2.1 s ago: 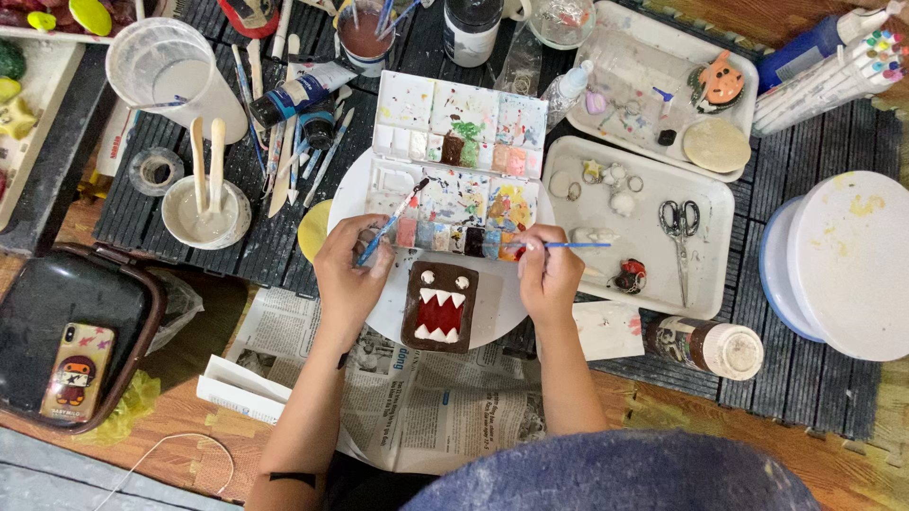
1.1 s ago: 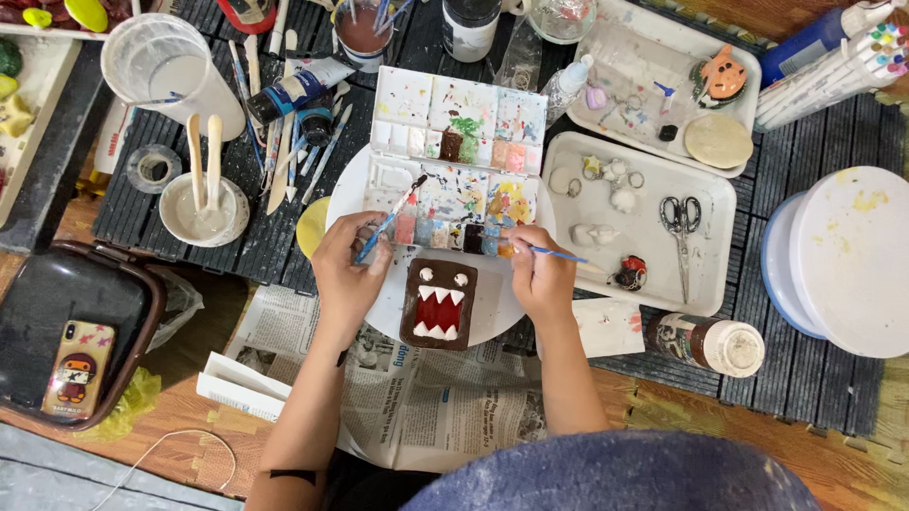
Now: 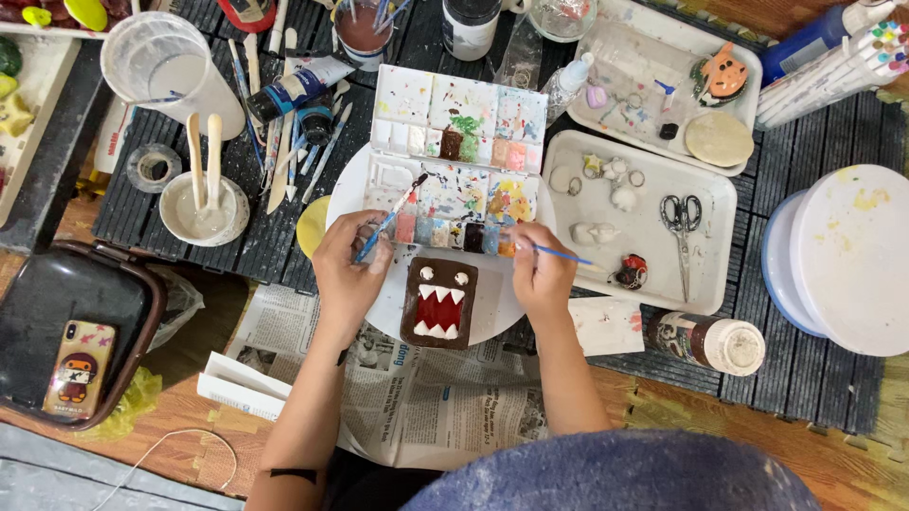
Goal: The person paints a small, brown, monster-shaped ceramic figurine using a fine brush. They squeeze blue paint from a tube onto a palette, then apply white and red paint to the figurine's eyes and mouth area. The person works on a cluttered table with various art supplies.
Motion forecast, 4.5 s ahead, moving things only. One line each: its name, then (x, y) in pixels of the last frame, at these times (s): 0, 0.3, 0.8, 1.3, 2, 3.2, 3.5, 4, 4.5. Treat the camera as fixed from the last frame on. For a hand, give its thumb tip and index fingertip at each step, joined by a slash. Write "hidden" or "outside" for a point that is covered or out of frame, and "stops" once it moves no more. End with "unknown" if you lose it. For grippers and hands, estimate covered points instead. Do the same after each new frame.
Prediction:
thin blue paintbrush: (541, 248) (530, 253) (528, 259) (558, 240) (544, 252) (534, 236) (583, 221) (592, 261) (565, 273)
paint-stained light blue paintbrush: (389, 219) (389, 219) (390, 220) (392, 218) (392, 218) (393, 217) (391, 217) (383, 196) (395, 193)
left hand: (385, 241)/(379, 217) (386, 240)/(378, 214) (386, 239)/(378, 216) (386, 241)/(379, 216) (386, 243)/(378, 217) (388, 241)/(380, 216) (385, 239)/(377, 216) (372, 214)/(372, 190) (382, 210)/(387, 189)
right hand: (527, 238)/(517, 233) (516, 240)/(510, 237) (513, 244)/(509, 240) (537, 232)/(524, 232) (528, 240)/(518, 240) (521, 227)/(509, 231) (572, 214)/(554, 217) (566, 246)/(570, 243) (538, 260)/(540, 256)

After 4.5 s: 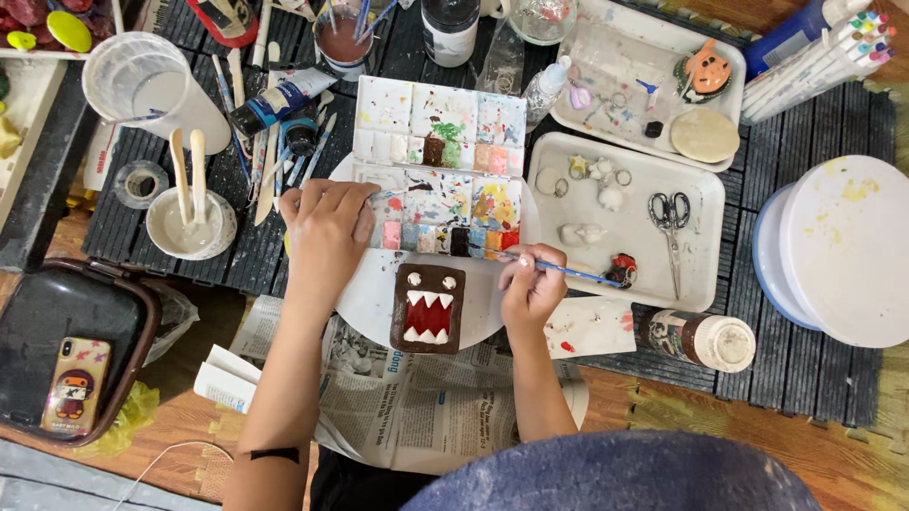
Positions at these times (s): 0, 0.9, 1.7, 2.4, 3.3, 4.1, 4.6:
thin blue paintbrush: (554, 268) (516, 265) (522, 262) (555, 269) (549, 276) (548, 276) (551, 285)
paint-stained light blue paintbrush: (381, 194) (371, 213) stops
left hand: (369, 211)/(372, 191) (388, 262)/(384, 237) (384, 259)/(379, 232) (376, 262)/(374, 230) (455, 359)/(418, 260) stops
right hand: (526, 256)/(529, 252) (493, 254)/(493, 249) (496, 248)/(502, 247) (524, 252)/(528, 258) (519, 265)/(520, 270) (517, 270)/(516, 273) (529, 278)/(518, 279)

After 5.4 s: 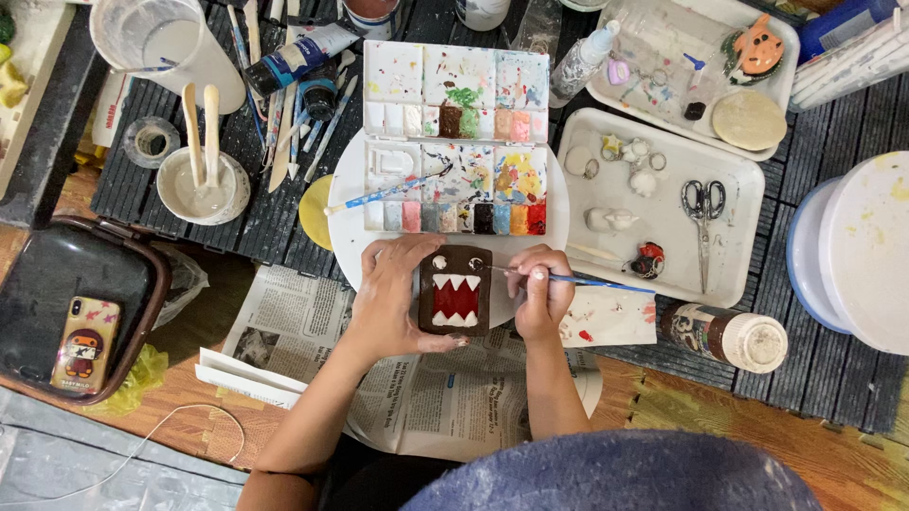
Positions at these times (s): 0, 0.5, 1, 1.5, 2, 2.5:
right hand: (542, 268)/(528, 269) (543, 271)/(531, 270) (538, 273)/(534, 270) (545, 275)/(536, 271) (540, 268)/(533, 265) (550, 268)/(553, 260)

